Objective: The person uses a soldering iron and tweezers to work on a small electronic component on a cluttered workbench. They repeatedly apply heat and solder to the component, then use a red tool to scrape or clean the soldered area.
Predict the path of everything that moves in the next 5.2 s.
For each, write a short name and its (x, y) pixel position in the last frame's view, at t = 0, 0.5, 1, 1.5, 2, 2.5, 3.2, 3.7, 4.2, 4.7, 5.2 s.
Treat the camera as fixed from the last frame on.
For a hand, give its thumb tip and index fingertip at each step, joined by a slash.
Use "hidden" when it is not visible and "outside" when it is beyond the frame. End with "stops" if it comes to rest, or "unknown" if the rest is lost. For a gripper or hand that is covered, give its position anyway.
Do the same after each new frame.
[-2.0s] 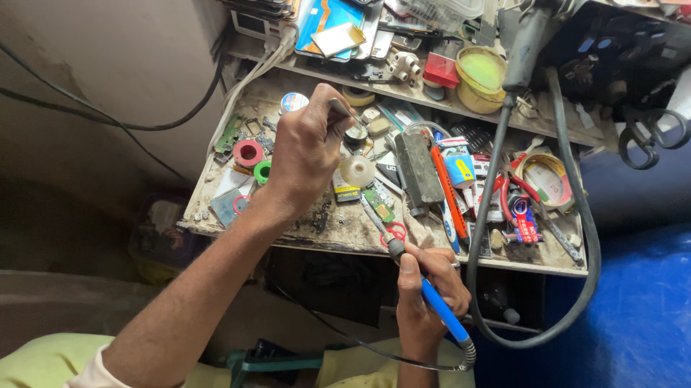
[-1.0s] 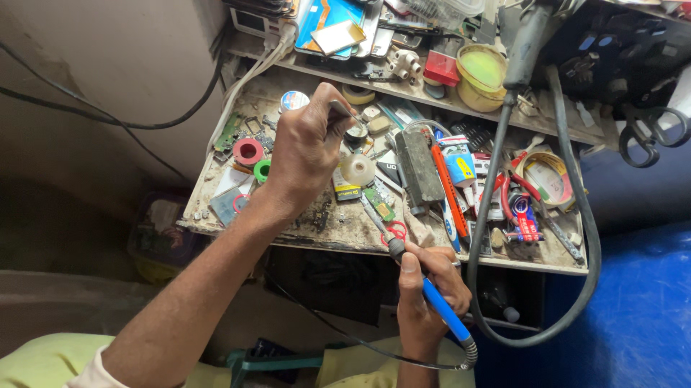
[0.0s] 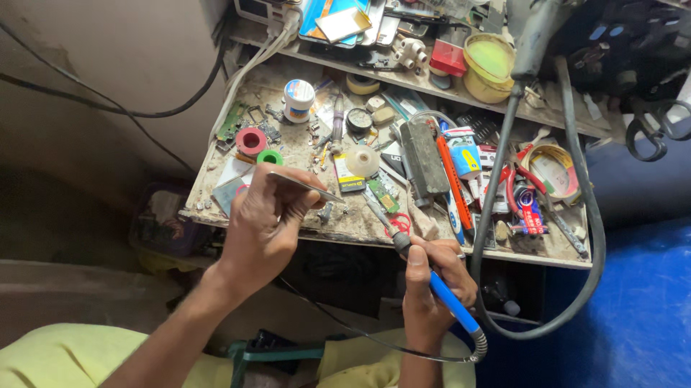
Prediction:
metal tweezers: (306, 186) (310, 196) (309, 198) stops
left hand: (315, 193)/(305, 182) (318, 206)/(306, 192) (316, 205)/(307, 191) (313, 205)/(303, 194) (313, 207)/(304, 193) (312, 204)/(301, 192) (313, 209)/(304, 194) stops
right hand: (412, 246)/(415, 238) (406, 252)/(409, 247) (404, 254)/(407, 249) (404, 253)/(406, 248) (406, 254)/(410, 248) stops

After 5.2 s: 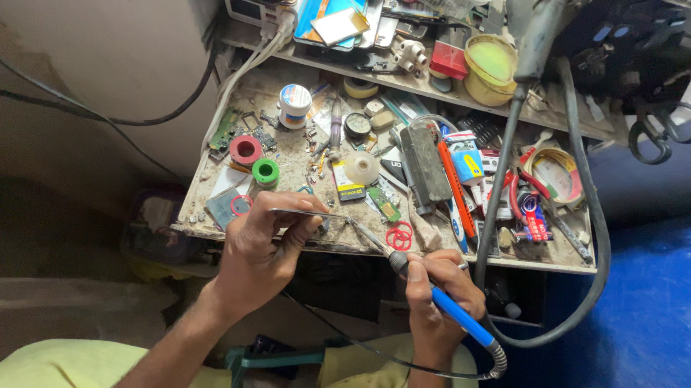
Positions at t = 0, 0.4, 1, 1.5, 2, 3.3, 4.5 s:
blue-handled soldering iron: (426, 287) (425, 288) (426, 288) (426, 289) (428, 289) (423, 278) (457, 171)
metal tweezers: (307, 212) (306, 213) (307, 215) (307, 214) (308, 214) (285, 213) (447, 167)
tiny electronic component: (348, 219) (347, 220) (347, 220) (347, 219) (347, 219) (329, 204) hidden
left hand: (316, 221)/(304, 208) (316, 221)/(304, 207) (317, 222)/(307, 207) (315, 222)/(305, 207) (316, 222)/(306, 207) (303, 219)/(296, 202) (351, 134)/(357, 89)
right hand: (411, 263)/(414, 257) (410, 264)/(413, 258) (410, 264)/(413, 258) (412, 266)/(416, 262) (412, 264)/(417, 263) (407, 272)/(424, 254) (425, 160)/(437, 149)

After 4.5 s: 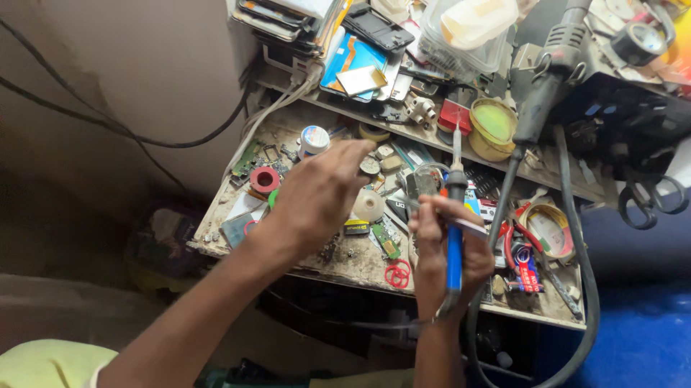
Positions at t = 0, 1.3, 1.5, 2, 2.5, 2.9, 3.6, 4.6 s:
blue-handled soldering iron: (455, 221) (463, 216) (462, 254) (405, 307) (398, 311) (404, 314) (440, 339) (418, 337)
metal tweezers: (446, 217) (447, 203) (442, 242) (386, 302) (381, 303) (385, 307) (298, 254) (314, 262)
small round black tin: (369, 167) (385, 178) (378, 181) (372, 182) stops
left hand: (361, 178)/(370, 141) (385, 192)/(393, 121) (380, 194)/(387, 127) (340, 267)/(342, 257) (332, 273)/(344, 259) (337, 274)/(346, 257) (330, 260)/(327, 244) (336, 266)/(335, 258)
right hand: (426, 208)/(437, 200) (434, 203)/(450, 198) (433, 244)/(448, 239) (375, 298)/(389, 301) (368, 298)/(382, 302) (372, 302)/(388, 307) (433, 359)/(453, 320) (400, 322)/(410, 308)

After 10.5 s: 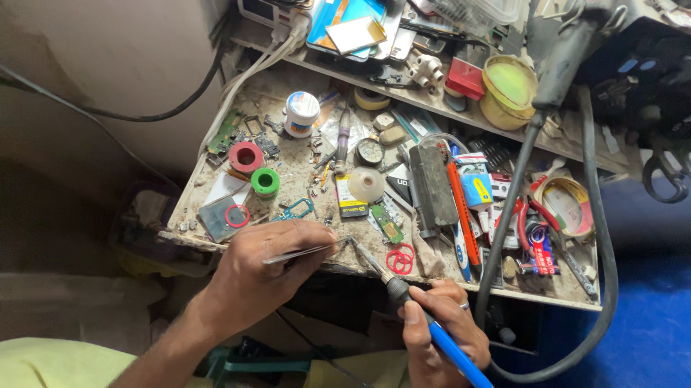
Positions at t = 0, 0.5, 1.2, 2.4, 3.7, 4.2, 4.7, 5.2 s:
blue-handled soldering iron: (424, 320) (427, 317) (427, 317) (429, 319) (429, 320) (431, 321) (436, 323) (464, 293)
metal tweezers: (301, 252) (302, 252) (302, 252) (302, 252) (303, 253) (302, 253) (299, 251) (284, 185)
left hand: (329, 254)/(327, 240) (329, 253)/(329, 238) (327, 254)/(328, 239) (330, 253)/(328, 239) (329, 254)/(329, 240) (330, 254)/(329, 240) (329, 253)/(328, 239) (312, 201)/(301, 164)
right hand: (411, 306)/(416, 289) (413, 304)/(419, 287) (413, 303)/(418, 286) (414, 304)/(419, 288) (414, 305)/(419, 287) (416, 305)/(422, 289) (423, 306)/(427, 291) (438, 288)/(450, 260)

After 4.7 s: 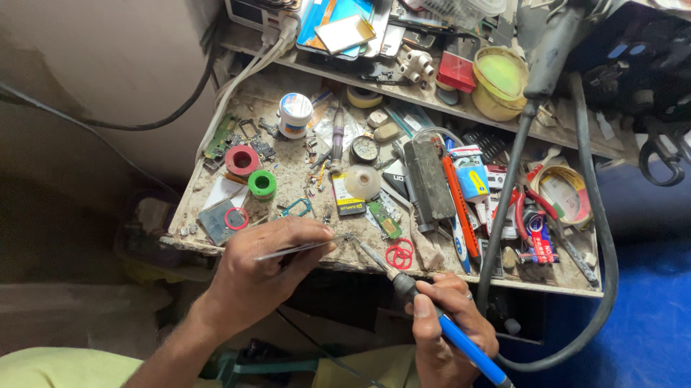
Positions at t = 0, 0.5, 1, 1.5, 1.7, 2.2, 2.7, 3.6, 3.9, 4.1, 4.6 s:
blue-handled soldering iron: (434, 315) (460, 284) (364, 224) (449, 245) (456, 253) (386, 235) (382, 229) (375, 239) stops
metal tweezers: (296, 248) (278, 182) (335, 118) (401, 152) (393, 167) stops
tiny electronic component: (347, 236) hidden hidden hidden hidden hidden (304, 222) (313, 229) (313, 232) stops
left hand: (326, 249)/(323, 235) (305, 197)/(293, 162) (317, 149)/(316, 128) (397, 161)/(390, 143) (370, 173)/(357, 157) (333, 233)/(317, 218) (304, 243)/(305, 227) (309, 251)/(315, 236) (309, 255)/(314, 240) (310, 258)/(316, 245) (311, 263)/(314, 247)
right hand: (420, 299)/(424, 285) (434, 280)/(445, 252) (339, 222)/(349, 212) (407, 232)/(430, 219) (412, 236)/(437, 225) (361, 231)/(371, 219) (360, 232)/(365, 215) (321, 243)/(360, 218) (322, 247)/(364, 221) (321, 246)/(366, 219) (325, 246)/(368, 215)

